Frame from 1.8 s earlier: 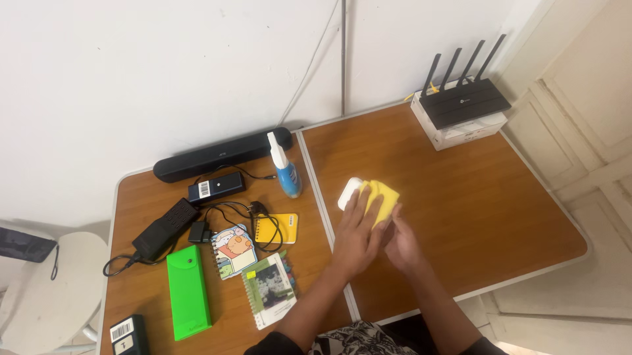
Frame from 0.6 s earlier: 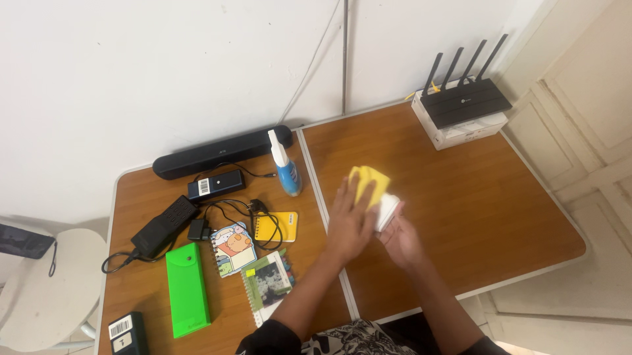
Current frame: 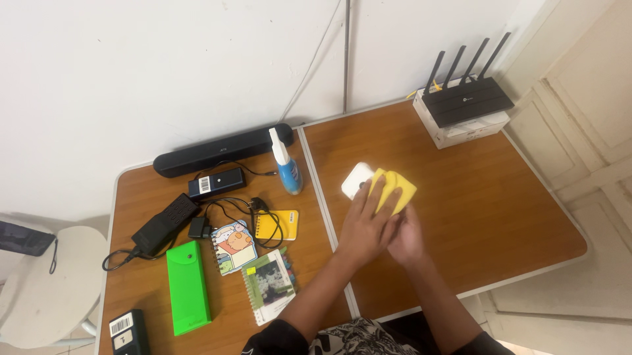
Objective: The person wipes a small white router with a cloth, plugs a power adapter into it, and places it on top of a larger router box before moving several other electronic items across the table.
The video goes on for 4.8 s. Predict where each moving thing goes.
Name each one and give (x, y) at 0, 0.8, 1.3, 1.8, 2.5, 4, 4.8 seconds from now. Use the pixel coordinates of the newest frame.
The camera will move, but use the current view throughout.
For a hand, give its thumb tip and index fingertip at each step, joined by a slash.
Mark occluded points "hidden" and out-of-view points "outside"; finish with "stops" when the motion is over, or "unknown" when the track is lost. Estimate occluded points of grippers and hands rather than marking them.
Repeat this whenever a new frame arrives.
small white router: (371, 189) (379, 202) (390, 193) (388, 196) (390, 192) (383, 196) (394, 185)
yellow cloth: (392, 190) (360, 180) (354, 195) (356, 191) (360, 187) (357, 197) (360, 198)
left hand: (395, 217)/(397, 190) (362, 195)/(359, 172) (358, 199)/(353, 177) (357, 193)/(354, 170) (361, 199)/(357, 175) (361, 195)/(356, 175) (361, 196)/(354, 180)
right hand: (406, 199)/(384, 189) (396, 204)/(377, 196) (415, 197)/(395, 185) (410, 198)/(391, 188) (414, 195)/(393, 186) (390, 205)/(383, 200) (387, 200)/(387, 188)

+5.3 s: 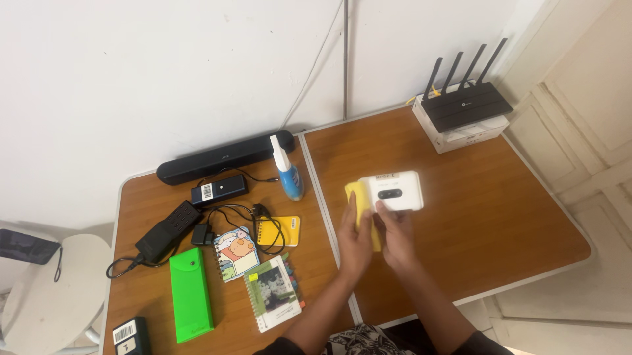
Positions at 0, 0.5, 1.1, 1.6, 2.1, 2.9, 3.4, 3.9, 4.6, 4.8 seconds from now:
small white router: (392, 192) (393, 190) (392, 189) (389, 190) (372, 189) (382, 192) (372, 198) (376, 186) (378, 186) (385, 182)
yellow cloth: (360, 208) (366, 205) (368, 200) (356, 206) (344, 205) (345, 187) (362, 189) (377, 192) (378, 185) (384, 204)
left hand: (367, 213)/(353, 193) (374, 220)/(367, 198) (375, 216)/(374, 195) (365, 203)/(356, 182) (350, 199)/(350, 186) (352, 203)/(343, 179) (371, 206)/(360, 180) (386, 215)/(380, 186) (384, 205)/(379, 177) (390, 227)/(388, 198)
right hand: (380, 203)/(381, 196) (384, 202)/(389, 195) (387, 205)/(392, 190) (389, 204)/(386, 192) (404, 211)/(404, 182) (397, 194)/(393, 183) (389, 200)/(381, 191) (391, 196)/(386, 185) (395, 194)/(390, 187) (403, 188)/(396, 182)

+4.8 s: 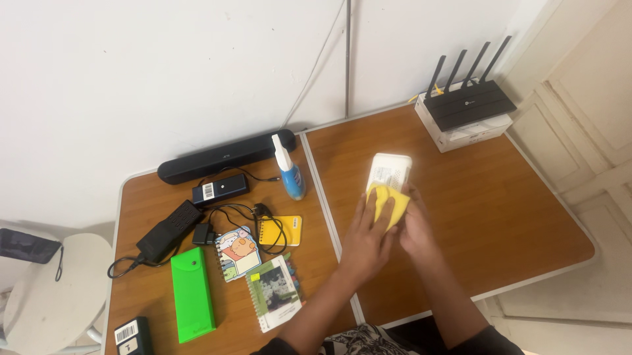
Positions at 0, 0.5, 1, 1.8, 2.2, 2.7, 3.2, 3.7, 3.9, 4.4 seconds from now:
small white router: (388, 182) (376, 186) (371, 183) (368, 190) (368, 191) (374, 199) (383, 195) (380, 168) (367, 174) (375, 217)
yellow cloth: (387, 206) (362, 194) (372, 198) (374, 197) (374, 198) (360, 190) (333, 221) (322, 235) stops
left hand: (393, 229)/(391, 199) (369, 201)/(364, 178) (373, 221)/(378, 195) (375, 217)/(378, 191) (373, 219)/(378, 192) (360, 206)/(362, 180) (341, 232)/(342, 214) (380, 207)/(365, 177) (362, 199)/(348, 175) (354, 209)/(355, 197)
right hand: (406, 189)/(399, 182) (379, 210)/(374, 185) (380, 211)/(378, 193) (379, 217)/(378, 194) (381, 216)/(379, 192) (384, 221)/(383, 196) (393, 216)/(392, 191) (373, 202)/(386, 172) (360, 230)/(365, 196) (401, 208)/(392, 202)

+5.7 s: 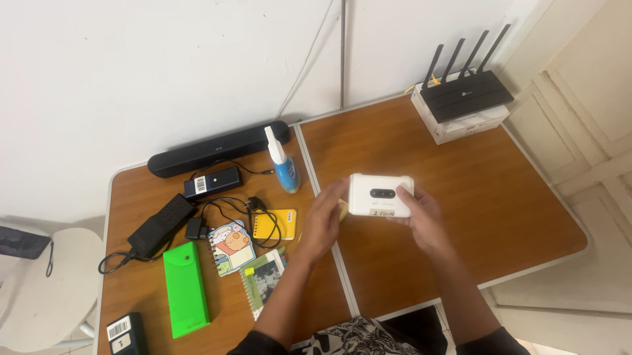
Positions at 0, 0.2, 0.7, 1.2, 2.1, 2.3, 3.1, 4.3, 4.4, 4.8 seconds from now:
small white router: (381, 195) (383, 197) (383, 198) (379, 199) (377, 196) (374, 197) (362, 190) (358, 195) stops
left hand: (339, 206)/(347, 182) (348, 213)/(356, 189) (354, 214)/(355, 189) (348, 186)/(348, 176) (358, 193)/(359, 181) (361, 199)/(360, 189) (348, 195)/(350, 185) (340, 192)/(351, 187) stops
right hand: (401, 189)/(392, 187) (404, 189)/(393, 188) (402, 189)/(392, 190) (398, 192)/(390, 188) (396, 190)/(390, 184) (395, 190)/(387, 183) (391, 193)/(390, 187) (403, 202)/(388, 194) stops

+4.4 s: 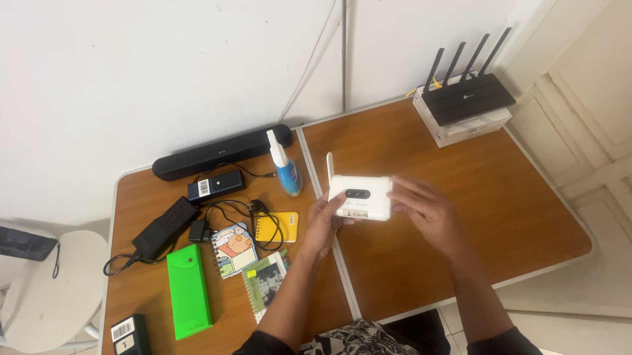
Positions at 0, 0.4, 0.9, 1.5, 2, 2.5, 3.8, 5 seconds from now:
small white router: (359, 197) (362, 198) (368, 200) (372, 203) (369, 200) (371, 201) (387, 207) (389, 208)
left hand: (342, 194)/(352, 190) (344, 195)/(354, 190) (351, 198)/(358, 191) (357, 204)/(362, 193) (354, 201)/(358, 192) (357, 203)/(360, 195) (375, 213)/(364, 199) (374, 214)/(364, 200)
right hand: (403, 205)/(389, 195) (403, 203)/(390, 192) (402, 193)/(404, 180) (410, 179)/(406, 173) (405, 196)/(391, 193) (396, 204)/(387, 201) (405, 209)/(411, 207) (412, 208)/(413, 207)

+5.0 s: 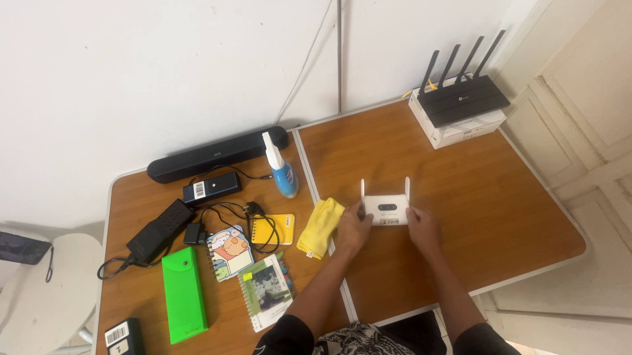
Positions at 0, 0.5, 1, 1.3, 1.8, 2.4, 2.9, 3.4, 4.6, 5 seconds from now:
black power cord with plug: (254, 213) (254, 213) (254, 213) (254, 218) (259, 215) (281, 220) (319, 218) (329, 221) (271, 223) (275, 223)
left hand: (371, 215)/(361, 201) (363, 215)/(357, 208) (299, 240)/(299, 230) (256, 227)/(251, 221) (262, 216)/(246, 202) (284, 232)/(258, 207) (293, 239)/(292, 220) (249, 222)/(244, 215) (240, 229)/(236, 218) (179, 231)/(159, 213)
right hand: (410, 209)/(411, 208) (393, 209)/(398, 216) (313, 235)/(310, 227) (299, 239)/(299, 232) (299, 235)/(299, 232) (285, 232)/(283, 213) (328, 211)/(320, 202) (345, 204)/(335, 203) (254, 228)/(259, 221) (252, 231)/(263, 223)

